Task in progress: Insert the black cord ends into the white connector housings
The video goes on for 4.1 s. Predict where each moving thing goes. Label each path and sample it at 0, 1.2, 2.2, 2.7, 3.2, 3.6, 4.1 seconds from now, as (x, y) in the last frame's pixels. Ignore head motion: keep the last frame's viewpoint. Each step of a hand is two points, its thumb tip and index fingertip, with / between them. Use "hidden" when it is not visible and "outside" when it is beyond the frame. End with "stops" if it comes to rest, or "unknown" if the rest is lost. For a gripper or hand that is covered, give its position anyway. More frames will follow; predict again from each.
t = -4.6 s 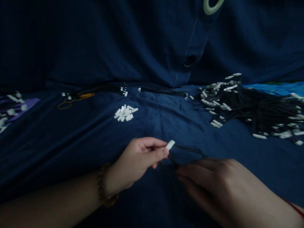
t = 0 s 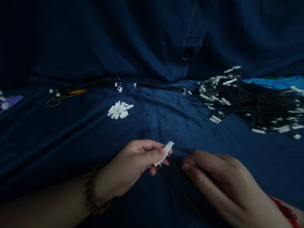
looped bundle of black cords: (180, 168) (186, 164) (190, 168) (181, 171) stops
right hand: (189, 168)/(189, 180) (197, 181)/(187, 179) unknown

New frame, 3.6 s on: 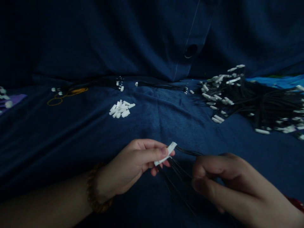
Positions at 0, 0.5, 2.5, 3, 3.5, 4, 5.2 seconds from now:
white connector housing: (167, 153) (167, 153) (166, 144) (167, 145) (167, 146) stops
looped bundle of black cords: (183, 172) (183, 172) (189, 160) (187, 158) (188, 157) (187, 157) (186, 162)
left hand: (171, 152)/(175, 154) (171, 152)/(174, 155) (169, 145)/(171, 149) (170, 147)/(172, 150) (170, 146)/(172, 149) (170, 147)/(171, 148) (173, 148)/(174, 152)
right hand: (194, 179)/(205, 199) (191, 177)/(205, 197) (204, 196)/(172, 189) (181, 181)/(182, 198) (186, 187)/(178, 198) (184, 193)/(176, 195) (208, 173)/(194, 177)

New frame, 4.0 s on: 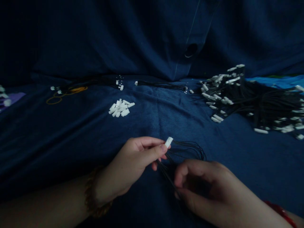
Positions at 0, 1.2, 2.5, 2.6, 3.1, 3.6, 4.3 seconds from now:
white connector housing: (167, 145) (168, 147) (168, 153) stops
looped bundle of black cords: (186, 156) (185, 161) (180, 174) (179, 175) (177, 176) (177, 175) (176, 173)
left hand: (169, 146)/(171, 147) (172, 147)/(173, 151) (172, 151)/(175, 155) (171, 152)/(176, 156) (172, 153)/(177, 155) (172, 152)/(176, 155) (174, 151)/(176, 155)
right hand: (183, 192)/(175, 193) (207, 171)/(193, 176) (183, 182)/(187, 195) (183, 176)/(187, 192) (182, 175)/(191, 196) (184, 178)/(187, 189) (186, 176)/(188, 181)

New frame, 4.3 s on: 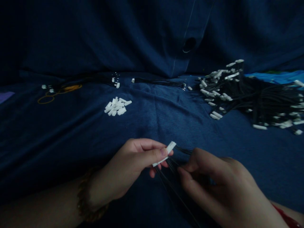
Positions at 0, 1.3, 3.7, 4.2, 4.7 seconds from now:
white connector housing: (166, 153) (163, 143) (159, 139) (159, 139) (162, 142)
looped bundle of black cords: (175, 174) (180, 164) (181, 156) (183, 158) (184, 157)
left hand: (172, 151)/(174, 155) (167, 144)/(170, 147) (162, 139)/(166, 144) (162, 141)/(164, 143) (164, 142)/(167, 146)
right hand: (185, 176)/(187, 182) (192, 171)/(185, 151) unknown

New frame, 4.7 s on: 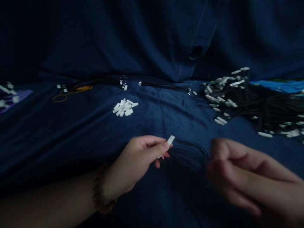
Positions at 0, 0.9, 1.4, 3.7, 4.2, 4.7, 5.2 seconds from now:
white connector housing: (169, 143) (172, 152) (173, 152) (168, 140) (168, 142) (174, 149) (170, 150)
looped bundle of black cords: (190, 158) (179, 171) (179, 172) (188, 156) (193, 159) (195, 163) (189, 165)
left hand: (171, 143)/(173, 147) (176, 149)/(180, 156) (176, 150)/(179, 159) (170, 142)/(173, 145) (171, 144)/(173, 147) (176, 152)/(178, 154) (174, 148)/(178, 152)

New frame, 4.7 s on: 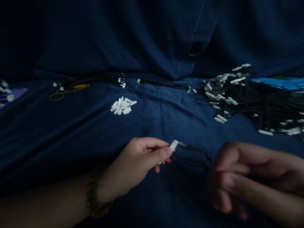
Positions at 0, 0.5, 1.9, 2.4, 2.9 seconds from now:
looped bundle of black cords: (194, 162) (188, 164) (188, 160) (188, 160) (186, 160)
left hand: (174, 151)/(176, 153) (172, 146)/(176, 151) stops
right hand: (207, 171)/(204, 178) (202, 179)/(209, 190) (198, 176)/(207, 188) (200, 182)/(201, 190) (193, 174)/(199, 186)

